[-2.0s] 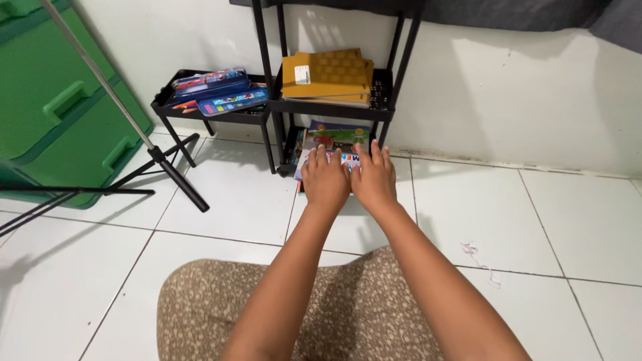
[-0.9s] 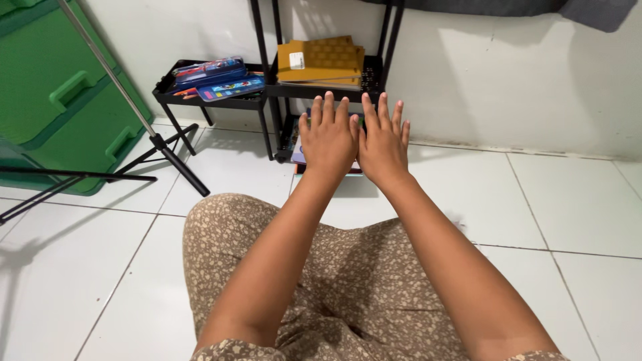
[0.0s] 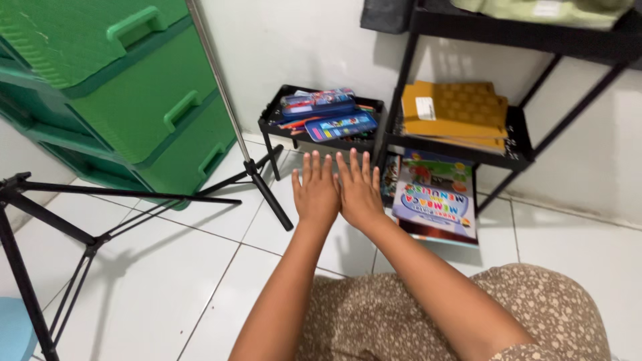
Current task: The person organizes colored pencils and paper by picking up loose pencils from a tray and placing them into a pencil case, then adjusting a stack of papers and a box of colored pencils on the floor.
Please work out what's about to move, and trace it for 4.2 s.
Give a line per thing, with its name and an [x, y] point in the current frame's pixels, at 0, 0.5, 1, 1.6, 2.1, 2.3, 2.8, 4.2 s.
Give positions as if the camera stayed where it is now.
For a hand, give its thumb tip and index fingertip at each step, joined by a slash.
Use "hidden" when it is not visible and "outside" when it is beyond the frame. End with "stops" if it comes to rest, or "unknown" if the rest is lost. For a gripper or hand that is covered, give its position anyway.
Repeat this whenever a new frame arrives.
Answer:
flat blue cartoon pencil case: [341, 126] [341, 126] [315, 119] [331, 182] [363, 225] [360, 226] [329, 219] [328, 219]
left hand: [335, 176]/[327, 156] [308, 149]/[310, 131] [295, 143]/[297, 138] [303, 204]/[309, 199] [330, 244]/[338, 238] [330, 246]/[337, 238] [306, 237]/[309, 229] [309, 223]/[307, 210]
right hand: [336, 180]/[339, 155] [322, 171]/[328, 141] [319, 163]/[326, 133] [341, 203]/[337, 177] [375, 245]/[366, 230] [374, 244]/[363, 232] [346, 234]/[332, 226] [310, 156]/[302, 139]

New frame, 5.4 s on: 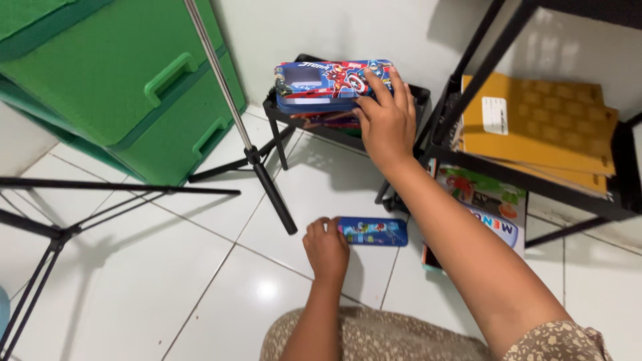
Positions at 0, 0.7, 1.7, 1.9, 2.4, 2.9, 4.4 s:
hinged superhero pencil case: [334, 85] [332, 221] [309, 227] [309, 230] [307, 228] [302, 233] [302, 233]
dark blue pencil: hidden [320, 107] [320, 107] [320, 107] [320, 107] [320, 107] [358, 111]
left hand: [338, 233]/[337, 218] [329, 249]/[324, 231] [288, 228]/[284, 221] [284, 233]/[280, 222] [289, 238]/[273, 222] [322, 233]/[319, 216] [335, 225]/[338, 213]
right hand: [357, 112]/[359, 103] [351, 242]/[353, 236] [337, 226]/[329, 226] [340, 226]/[328, 225] [342, 231]/[328, 215] [354, 172]/[346, 152] [363, 124]/[363, 110]

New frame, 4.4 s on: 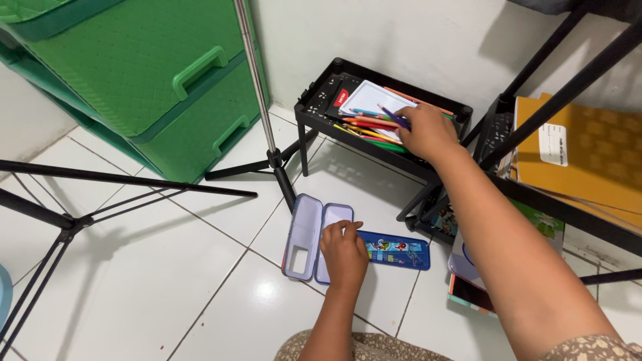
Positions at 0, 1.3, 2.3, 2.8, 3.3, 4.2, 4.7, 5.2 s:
light blue pencil: [371, 113] [387, 114] [347, 153] [342, 210] [341, 231] [347, 234] [353, 232] [353, 232]
white rectangular tray insert: [379, 105] [397, 115] stops
left hand: [356, 237]/[360, 225] [356, 238]/[361, 228] [341, 231]/[345, 218] [343, 230]/[342, 229] [340, 253]/[337, 250] [341, 261]/[342, 259] [347, 253]/[351, 245] [358, 254]/[364, 248]
right hand: [397, 133]/[399, 117] [393, 140]/[401, 120] [358, 184]/[363, 173] [349, 238]/[349, 229] [340, 271]/[344, 248] [345, 281]/[340, 259] [379, 232]/[370, 208] [402, 129]/[409, 106]

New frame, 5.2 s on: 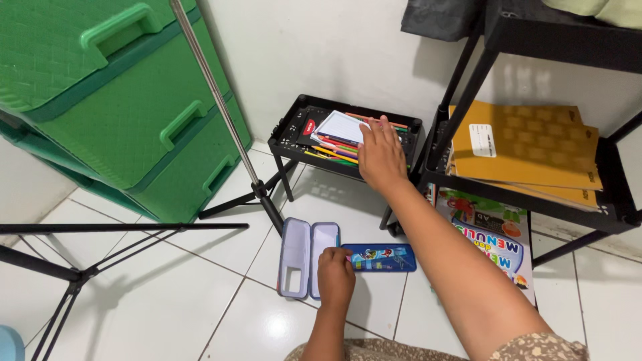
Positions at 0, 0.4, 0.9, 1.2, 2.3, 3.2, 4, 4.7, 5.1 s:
dark blue pencil: [339, 139] [339, 139] [339, 139] [344, 143] [349, 129] [321, 223] [328, 252] [334, 254] [335, 248]
left hand: [345, 260]/[350, 254] [350, 253]/[355, 247] [352, 246]/[357, 239] [353, 246]/[358, 239] [351, 244]/[355, 238] [321, 234]/[321, 233] [326, 269]/[321, 267] stops
right hand: [361, 145]/[364, 125] [362, 148]/[369, 131] [362, 152]/[365, 145] [360, 153]/[366, 145] [366, 146]/[373, 142] [332, 251]/[332, 249] [334, 286]/[329, 274] [336, 281]/[329, 273] [341, 285]/[335, 268]

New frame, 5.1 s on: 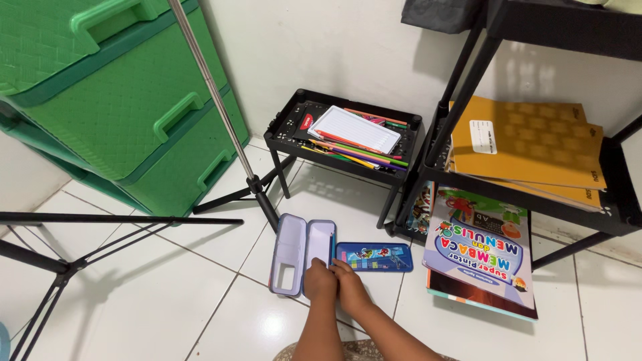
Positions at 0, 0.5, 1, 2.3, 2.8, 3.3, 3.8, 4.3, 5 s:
peach-brown pencil: [346, 147] [346, 147] [346, 147] [339, 147] [340, 148] [345, 142] [348, 134] [339, 135] [313, 238]
left hand: [325, 270]/[321, 267] [329, 249]/[325, 240] [345, 246]/[345, 237] [348, 244]/[346, 235] [348, 244]/[347, 236] [348, 245]/[347, 236] [347, 244]/[347, 237] [336, 244]/[337, 233] [311, 269]/[307, 270]
right hand: [336, 284]/[330, 266] [345, 246]/[335, 229] [365, 159]/[365, 139] [362, 156]/[366, 147] [362, 155]/[366, 149] [362, 155]/[366, 148] [370, 146]/[373, 141] [352, 168]/[350, 161] [315, 260]/[315, 254]

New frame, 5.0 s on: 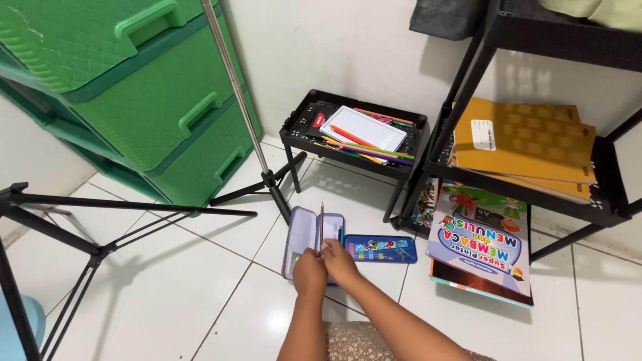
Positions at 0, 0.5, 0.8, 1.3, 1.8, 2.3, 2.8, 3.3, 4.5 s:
peach-brown pencil: [322, 228] [321, 241] [327, 241] hidden hidden hidden hidden hidden hidden
lime green pencil: [378, 152] [378, 152] [378, 152] [378, 152] [378, 152] [378, 152] [356, 138] [357, 139] [300, 130]
left hand: [320, 256]/[316, 257] [331, 264]/[324, 260] [331, 267]/[322, 261] [335, 241]/[331, 224] [343, 241]/[338, 217] [343, 241]/[338, 220] [339, 243]/[337, 223] [339, 244]/[337, 224] [337, 235]/[330, 219]
right hand: [324, 248]/[324, 243] [334, 270]/[331, 254] [338, 279]/[329, 255] [357, 211]/[351, 184] [374, 155]/[377, 137] [373, 155]/[377, 144] [374, 157]/[374, 148] [373, 157]/[374, 151] [329, 163]/[328, 155]

